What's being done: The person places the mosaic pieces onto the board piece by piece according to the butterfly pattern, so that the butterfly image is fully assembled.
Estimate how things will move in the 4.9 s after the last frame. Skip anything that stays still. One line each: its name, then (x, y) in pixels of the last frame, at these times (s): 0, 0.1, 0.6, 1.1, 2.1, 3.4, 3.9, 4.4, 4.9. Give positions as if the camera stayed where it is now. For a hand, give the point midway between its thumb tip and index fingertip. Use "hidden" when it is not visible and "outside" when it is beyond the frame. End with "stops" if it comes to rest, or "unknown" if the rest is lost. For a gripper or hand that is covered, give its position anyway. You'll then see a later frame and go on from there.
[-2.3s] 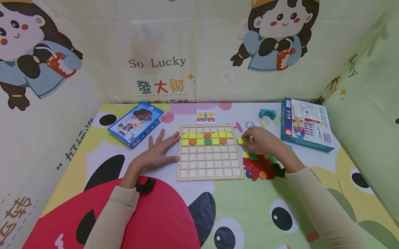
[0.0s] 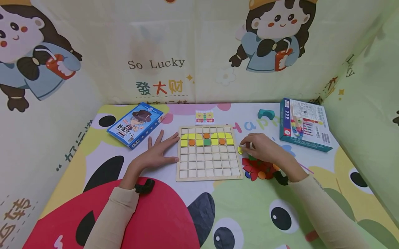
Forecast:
yellow quarter-circle tile: (240, 150) (240, 150) (240, 149) (241, 148) (195, 148) (184, 149) stops
right hand: (242, 150) (241, 151) (241, 153) (244, 152) (197, 152) (186, 152) (213, 151) (253, 152) (262, 154)

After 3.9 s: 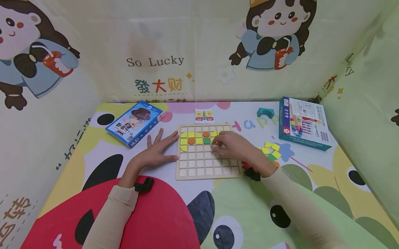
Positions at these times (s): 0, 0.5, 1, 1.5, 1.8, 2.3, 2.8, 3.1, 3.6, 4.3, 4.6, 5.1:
yellow square tile: (257, 150) (257, 150) (257, 150) (256, 149) (254, 146) (253, 144) (252, 143) (238, 142) (207, 145) (193, 147) stops
right hand: (213, 150) (253, 151) (261, 153) (261, 151) (258, 149) (257, 148) (255, 147) (241, 146) (210, 149) (195, 150) stops

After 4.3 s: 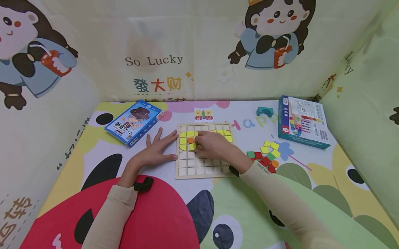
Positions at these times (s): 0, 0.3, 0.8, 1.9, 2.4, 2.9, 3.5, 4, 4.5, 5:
yellow square tile: (264, 149) (264, 149) (264, 149) hidden (263, 148) (256, 145) (256, 145) (249, 143) (223, 143) (206, 146)
right hand: (195, 149) (192, 150) (192, 150) (259, 148) (262, 152) (255, 148) (260, 149) (251, 147) (225, 147) (208, 150)

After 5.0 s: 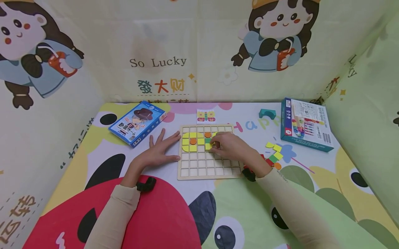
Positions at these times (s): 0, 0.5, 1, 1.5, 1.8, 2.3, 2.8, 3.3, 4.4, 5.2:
green square tile: (253, 156) (253, 156) (253, 156) (253, 156) (253, 156) (252, 155) (249, 152) (249, 151) (211, 148) (208, 147)
right hand: (210, 151) (202, 152) (206, 151) (240, 153) (253, 157) (255, 158) (253, 156) (253, 156) (215, 151) (211, 152)

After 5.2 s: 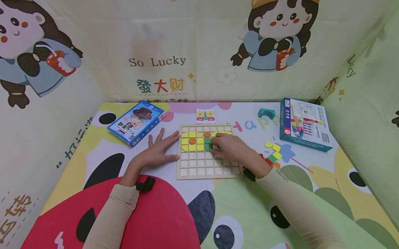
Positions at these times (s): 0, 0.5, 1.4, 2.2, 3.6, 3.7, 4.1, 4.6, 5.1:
yellow square tile: (276, 147) (276, 147) (276, 147) (276, 147) (226, 146) (222, 147) (216, 146) stops
right hand: (210, 152) (223, 150) (276, 150) (280, 152) (229, 151) (225, 151) (220, 151) (220, 150) (252, 149)

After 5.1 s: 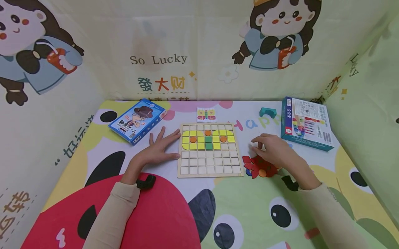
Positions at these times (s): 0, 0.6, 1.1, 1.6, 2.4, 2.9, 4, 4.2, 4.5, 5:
yellow square tile: (278, 154) (278, 154) (278, 153) (272, 148) (229, 145) (224, 145) stops
right hand: (252, 149) (281, 159) (281, 158) (276, 153) (232, 150) (226, 149) (268, 146) stops

